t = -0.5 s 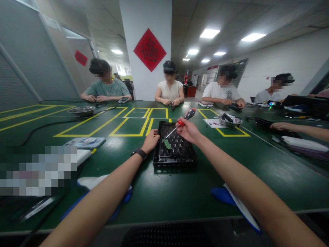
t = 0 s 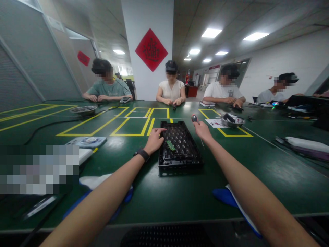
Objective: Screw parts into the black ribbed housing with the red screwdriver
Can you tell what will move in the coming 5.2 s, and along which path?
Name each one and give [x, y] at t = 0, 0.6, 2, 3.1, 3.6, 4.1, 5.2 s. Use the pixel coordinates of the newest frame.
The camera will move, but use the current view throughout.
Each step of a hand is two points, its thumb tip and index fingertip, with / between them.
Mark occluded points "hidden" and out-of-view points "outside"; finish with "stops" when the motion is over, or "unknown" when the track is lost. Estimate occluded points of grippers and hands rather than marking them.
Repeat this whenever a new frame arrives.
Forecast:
red-handled screwdriver: [197, 127] hidden [196, 137] stops
small green circuit board: [171, 145] [172, 147] [176, 137] [172, 154] stops
left hand: [161, 138]/[166, 130] [171, 145]/[173, 145] [173, 138]/[173, 135] [160, 137]/[158, 144] [160, 137]/[158, 139] [160, 137]/[159, 133] [160, 137]/[159, 134]
right hand: [193, 122]/[193, 126] [192, 129]/[196, 132] [175, 141]/[174, 135] [173, 154]/[172, 151] stops

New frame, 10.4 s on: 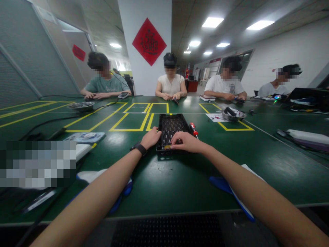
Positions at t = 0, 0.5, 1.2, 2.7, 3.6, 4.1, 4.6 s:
red-handled screwdriver: [195, 131] [195, 131] [195, 131] [206, 117] [192, 120] [184, 125] [190, 121]
left hand: [160, 131]/[159, 129] [160, 131]/[159, 130] [160, 131]/[159, 129] [160, 132]/[165, 132] [160, 132]/[165, 133] [160, 129]/[164, 129] [157, 124]/[160, 125]
right hand: [173, 148]/[173, 147] [173, 148]/[172, 147] [172, 148]/[172, 148] [204, 115]/[201, 117] [188, 122]/[188, 123] [180, 129]/[178, 128] [187, 124]/[185, 125]

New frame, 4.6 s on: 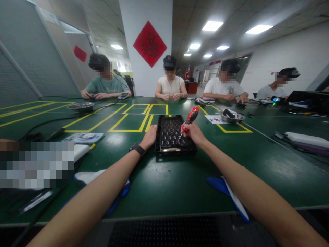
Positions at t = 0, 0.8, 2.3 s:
red-handled screwdriver: [188, 123] [194, 124] [197, 121]
small green circuit board: [172, 150] [172, 153] [171, 156]
black ribbed housing: [174, 136] [175, 135] [171, 126]
left hand: [156, 125]/[159, 126] [157, 132]/[158, 137] [153, 125]/[156, 123]
right hand: [185, 125]/[183, 127] [194, 121]/[192, 123] [201, 115]/[194, 120]

